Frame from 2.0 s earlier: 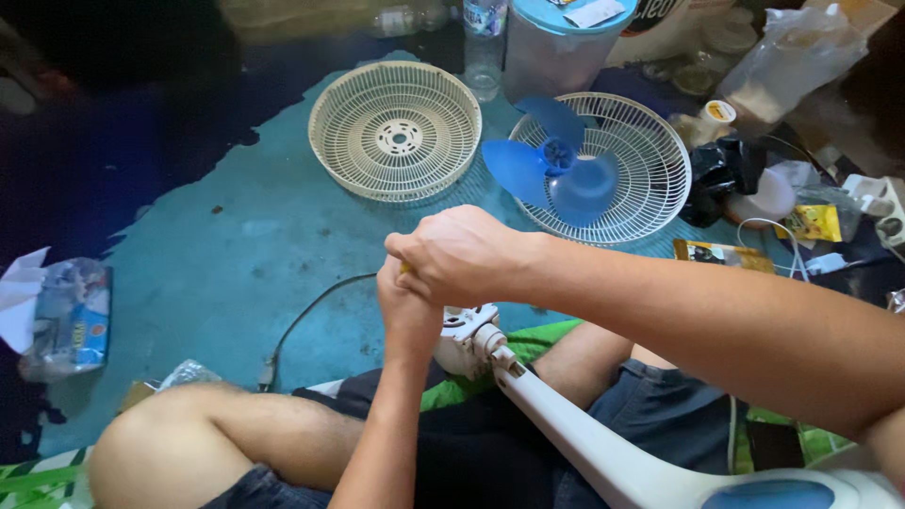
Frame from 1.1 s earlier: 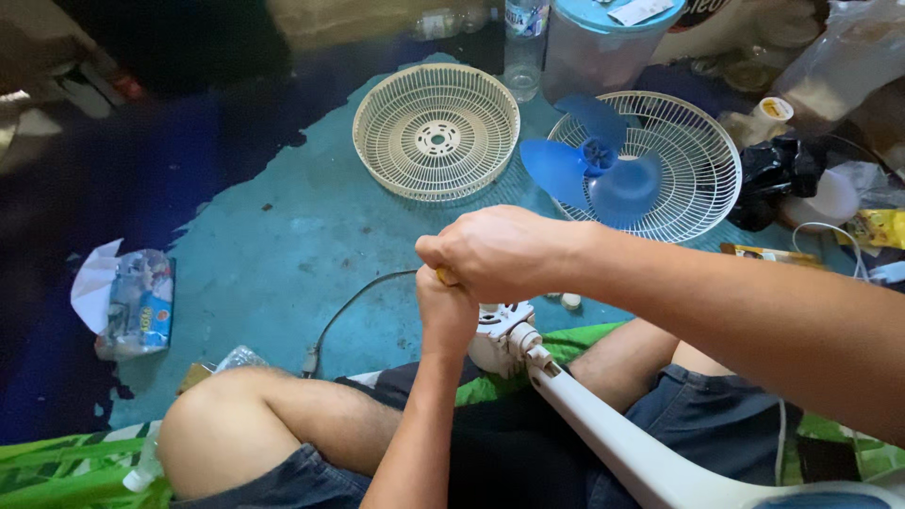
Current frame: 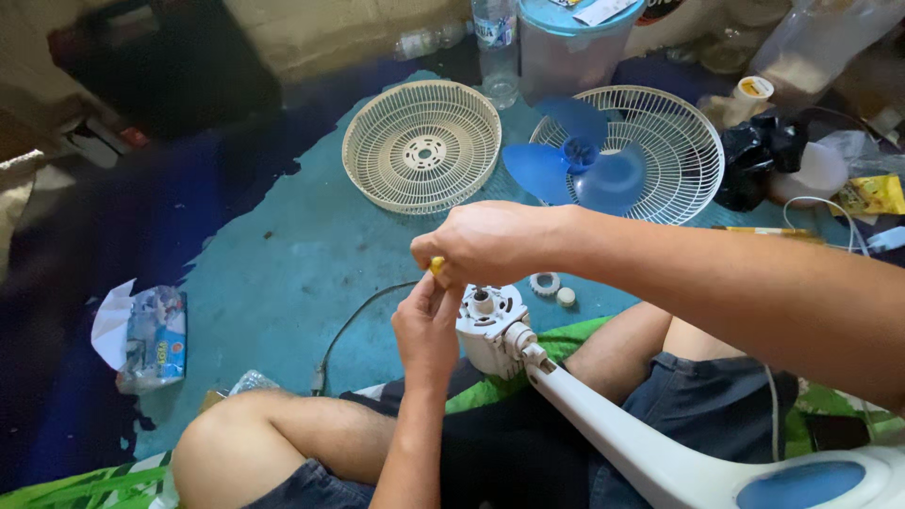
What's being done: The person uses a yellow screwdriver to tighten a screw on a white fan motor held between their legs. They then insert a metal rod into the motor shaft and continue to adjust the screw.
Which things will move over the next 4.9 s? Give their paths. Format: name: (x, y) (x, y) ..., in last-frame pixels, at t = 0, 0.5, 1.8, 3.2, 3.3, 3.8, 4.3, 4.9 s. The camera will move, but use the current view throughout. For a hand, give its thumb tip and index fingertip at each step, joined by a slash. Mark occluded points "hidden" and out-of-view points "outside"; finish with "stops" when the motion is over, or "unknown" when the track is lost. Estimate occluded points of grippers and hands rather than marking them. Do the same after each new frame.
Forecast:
yellow screwdriver: (438, 267) (454, 270) (452, 280) (448, 272) (447, 272) (451, 279) stops
left hand: (458, 282)/(453, 274) (469, 277)/(460, 267) (462, 292)/(462, 284) (461, 291)/(462, 285) (460, 292)/(461, 285) (462, 294)/(457, 282) stops
right hand: (449, 284)/(441, 265) (434, 261)/(459, 247) (431, 271)/(461, 253) (463, 263)/(439, 257) (463, 262)/(439, 254) (467, 273)/(449, 252) (437, 273)/(462, 254) (462, 273)/(455, 255)

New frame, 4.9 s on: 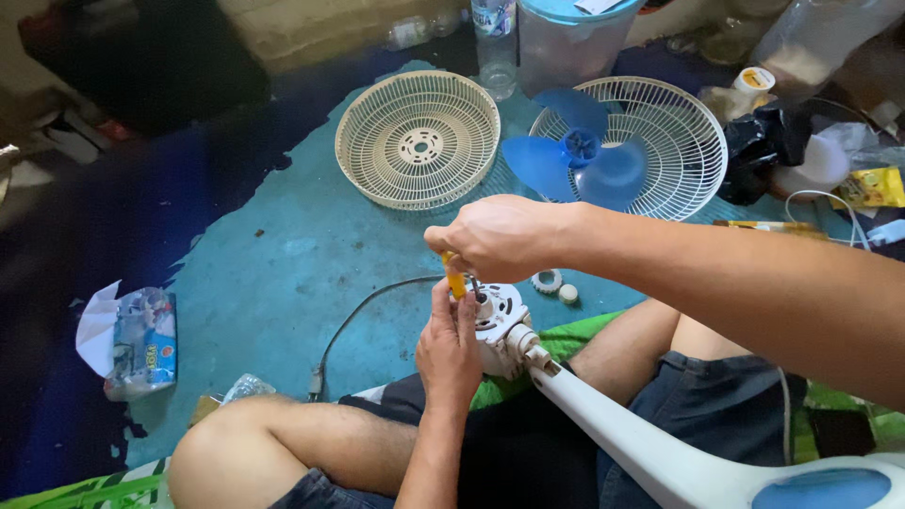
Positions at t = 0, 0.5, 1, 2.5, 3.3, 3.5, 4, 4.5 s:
right hand: (464, 272)/(456, 254) (458, 274)/(446, 263) (430, 284)/(461, 265) (436, 280)/(452, 251) (436, 278)/(442, 254) (434, 274)/(446, 254) (427, 276)/(457, 254) (438, 277)/(439, 260)

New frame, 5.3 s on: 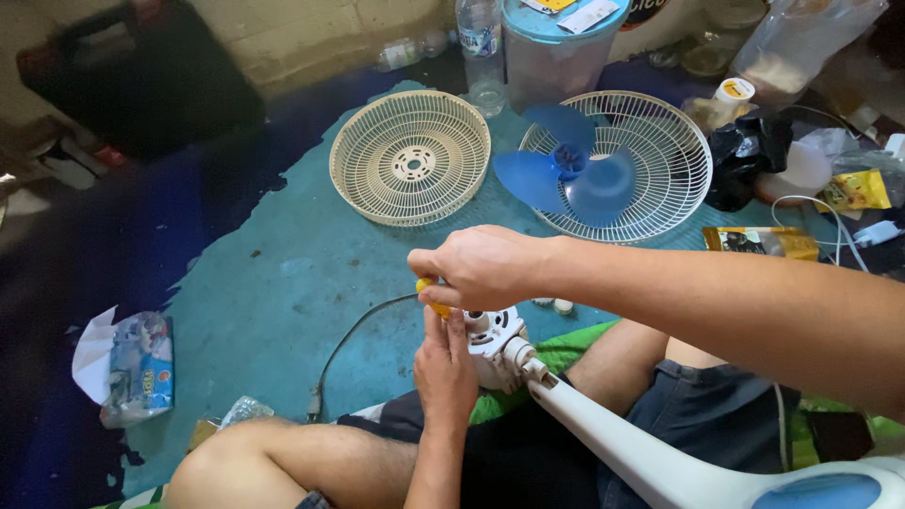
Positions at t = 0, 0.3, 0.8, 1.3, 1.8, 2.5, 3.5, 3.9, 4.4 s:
yellow screwdriver: (436, 301) (437, 298) (442, 301) (444, 300) (445, 304) (444, 306) (452, 311) stops
right hand: (429, 300)/(438, 279) (437, 297)/(423, 282) (422, 302)/(444, 277) (445, 295)/(439, 282) (428, 306)/(452, 280) (425, 307)/(448, 282) (449, 307)/(459, 282) (456, 308)/(441, 291) (457, 316)/(461, 286)

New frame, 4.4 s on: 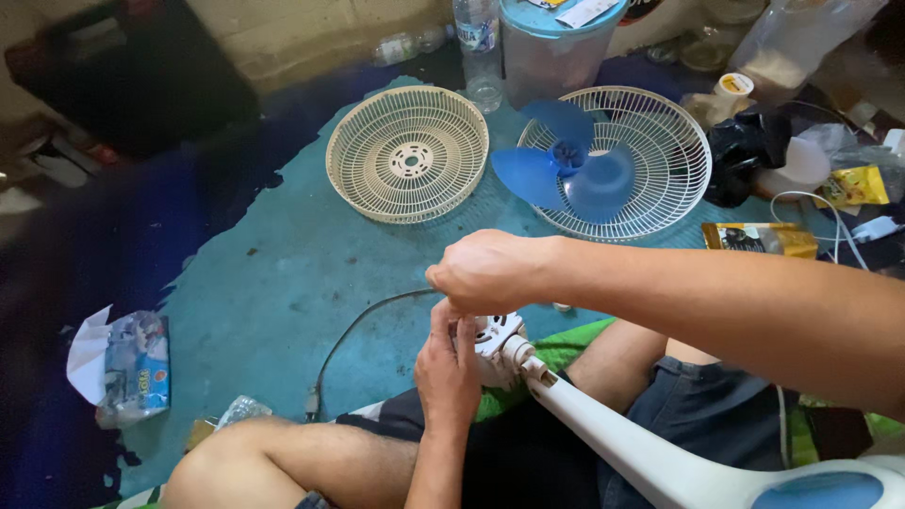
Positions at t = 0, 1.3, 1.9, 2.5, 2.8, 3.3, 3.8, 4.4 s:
left hand: (467, 317)/(461, 304) (467, 317)/(462, 309) (468, 318)/(460, 306) (470, 319)/(461, 312) (468, 317)/(459, 304) (469, 317)/(460, 303) (472, 318)/(461, 309) (472, 328)/(460, 329)
right hand: (458, 314)/(462, 284) (453, 320)/(463, 283) (465, 316)/(462, 284) (444, 324)/(456, 294) (458, 316)/(442, 303) (448, 313)/(459, 280) (457, 321)/(442, 304) (431, 336)/(443, 301)

